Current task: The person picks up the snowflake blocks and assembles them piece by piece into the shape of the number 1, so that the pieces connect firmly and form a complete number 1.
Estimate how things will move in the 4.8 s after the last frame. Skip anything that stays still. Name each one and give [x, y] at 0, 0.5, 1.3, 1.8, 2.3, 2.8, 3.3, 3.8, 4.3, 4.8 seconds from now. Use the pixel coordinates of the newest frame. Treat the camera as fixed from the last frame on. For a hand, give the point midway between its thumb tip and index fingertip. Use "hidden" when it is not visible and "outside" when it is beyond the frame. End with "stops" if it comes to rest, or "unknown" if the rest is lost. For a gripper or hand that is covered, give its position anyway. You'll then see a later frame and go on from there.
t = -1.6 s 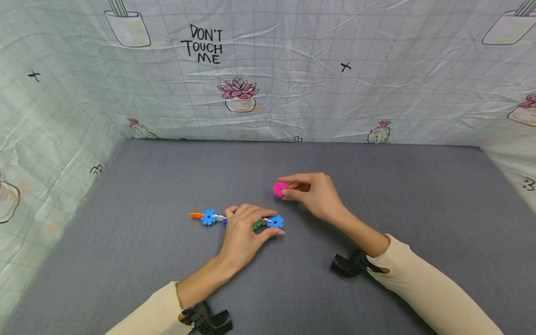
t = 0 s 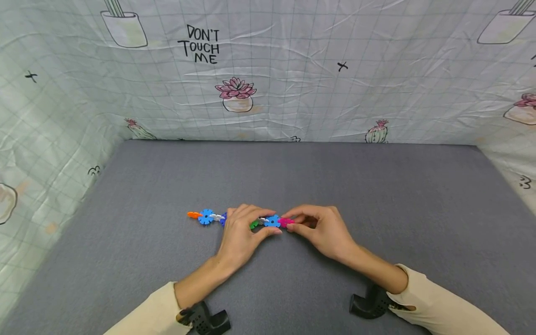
pink snowflake block: [286, 222] [285, 223] [283, 223] [286, 217] [290, 211] [295, 208] [295, 204] [301, 183] [297, 166] [286, 163]
multicolored snowflake block chain: [251, 225] [252, 226] [251, 226] [249, 220] [246, 217] [251, 216] [252, 215] [263, 210] [274, 209] [280, 210]
left hand: [277, 225] [276, 226] [276, 226] [270, 215] [222, 207] [224, 218] [231, 218] [242, 222] [259, 231] [274, 233]
right hand: [284, 223] [282, 224] [280, 225] [283, 219] [288, 213] [293, 208] [295, 201] [300, 181] [295, 166] [285, 163]

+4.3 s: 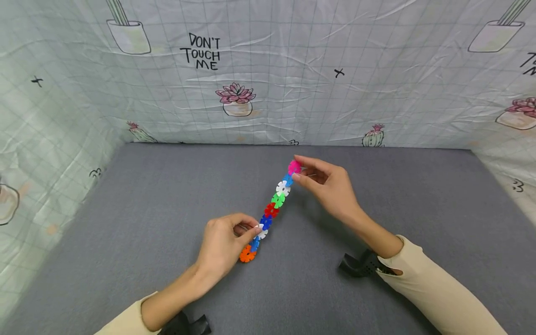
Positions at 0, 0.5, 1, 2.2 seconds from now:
pink snowflake block: [295, 168] [284, 165] [281, 169] [279, 180]
left hand: [257, 231] [272, 234] [274, 231] [277, 233]
right hand: [293, 169] [283, 165] [279, 169] [279, 179]

